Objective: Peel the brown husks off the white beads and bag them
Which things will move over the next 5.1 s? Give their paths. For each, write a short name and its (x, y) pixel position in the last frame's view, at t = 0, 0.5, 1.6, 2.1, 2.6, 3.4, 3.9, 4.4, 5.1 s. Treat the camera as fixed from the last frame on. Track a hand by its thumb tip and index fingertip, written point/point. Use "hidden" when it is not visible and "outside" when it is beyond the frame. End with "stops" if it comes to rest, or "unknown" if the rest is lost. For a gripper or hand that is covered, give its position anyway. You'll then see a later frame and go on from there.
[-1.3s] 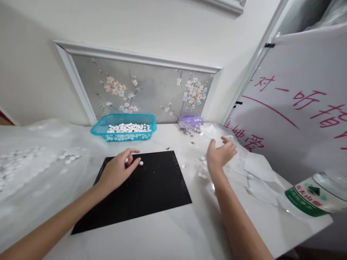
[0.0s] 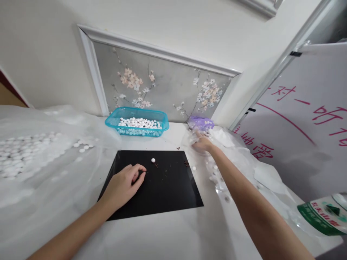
clear plastic zip bag: (204, 147) hidden (201, 148) (203, 147) (204, 146) (206, 146) (174, 202) (175, 214) (174, 209)
small white bead: hidden hidden hidden (133, 175) (132, 175) (132, 174) (131, 177) (129, 180) (134, 183)
left hand: (143, 175)/(143, 175) (143, 173)/(142, 175) (144, 175)/(142, 179) (143, 174)/(141, 178) (143, 174)/(141, 178) (143, 173)/(141, 177) (141, 170)/(147, 180) (144, 175)/(143, 183) (148, 180)/(149, 185)

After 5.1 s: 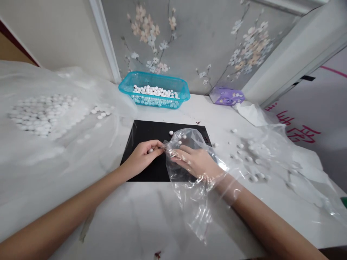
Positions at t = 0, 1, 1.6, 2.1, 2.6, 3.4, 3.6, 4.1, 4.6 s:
clear plastic zip bag: (196, 179) (193, 172) (185, 166) (179, 162) (172, 161) (159, 155) stops
left hand: (166, 149)/(165, 154) (154, 135)/(156, 142) (146, 133)/(147, 140) (149, 132)/(148, 141) (139, 128)/(138, 139) (123, 121)/(124, 128) (122, 121)/(125, 127) stops
right hand: (174, 158)/(169, 153) (177, 153)/(173, 150) (173, 157)/(175, 156) (167, 159)/(167, 158) (167, 168)/(167, 169) (196, 139)/(198, 145) (193, 141)/(194, 143) (207, 135)/(206, 140) (226, 147)/(229, 149)

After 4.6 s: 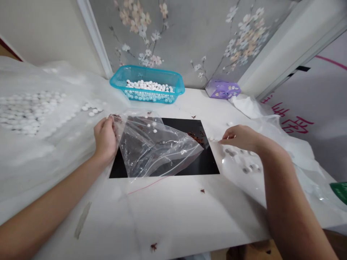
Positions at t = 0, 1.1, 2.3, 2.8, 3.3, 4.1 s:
left hand: (114, 117)/(119, 122) (113, 117)/(119, 123) (118, 121)/(122, 123) (119, 121)/(122, 123) (118, 124)/(120, 125) (111, 122)/(112, 126)
right hand: (221, 141)/(224, 142) (203, 171)/(207, 172) (170, 155)/(165, 158) (167, 156)/(162, 153) (167, 158)/(160, 151) (202, 133)/(197, 135)

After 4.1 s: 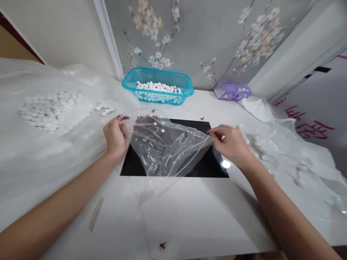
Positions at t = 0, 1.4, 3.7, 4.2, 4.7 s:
clear plastic zip bag: (165, 152) (162, 155) (166, 139) (170, 149) (167, 149)
left hand: (123, 121)/(124, 125) (121, 118)/(124, 129) (124, 123)/(126, 131) (116, 123)/(122, 126) (106, 117)/(124, 121)
right hand: (211, 135)/(206, 137) (178, 186)/(167, 169) unknown

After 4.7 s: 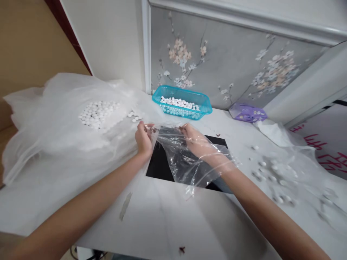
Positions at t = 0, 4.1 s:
clear plastic zip bag: (189, 156) (180, 159)
right hand: (182, 130)/(180, 132) (210, 166)/(199, 160)

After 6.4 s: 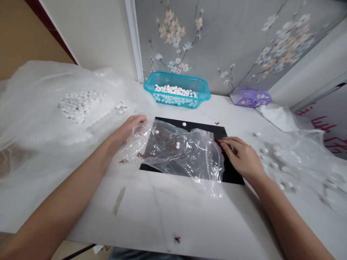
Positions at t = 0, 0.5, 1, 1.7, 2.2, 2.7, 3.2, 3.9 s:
right hand: (223, 143)/(219, 143) (223, 150)/(210, 143) (179, 157)/(166, 149) (177, 149)/(171, 149) (188, 158)/(182, 157) (184, 163)/(177, 164) (223, 150)/(220, 151) (224, 146)/(225, 149)

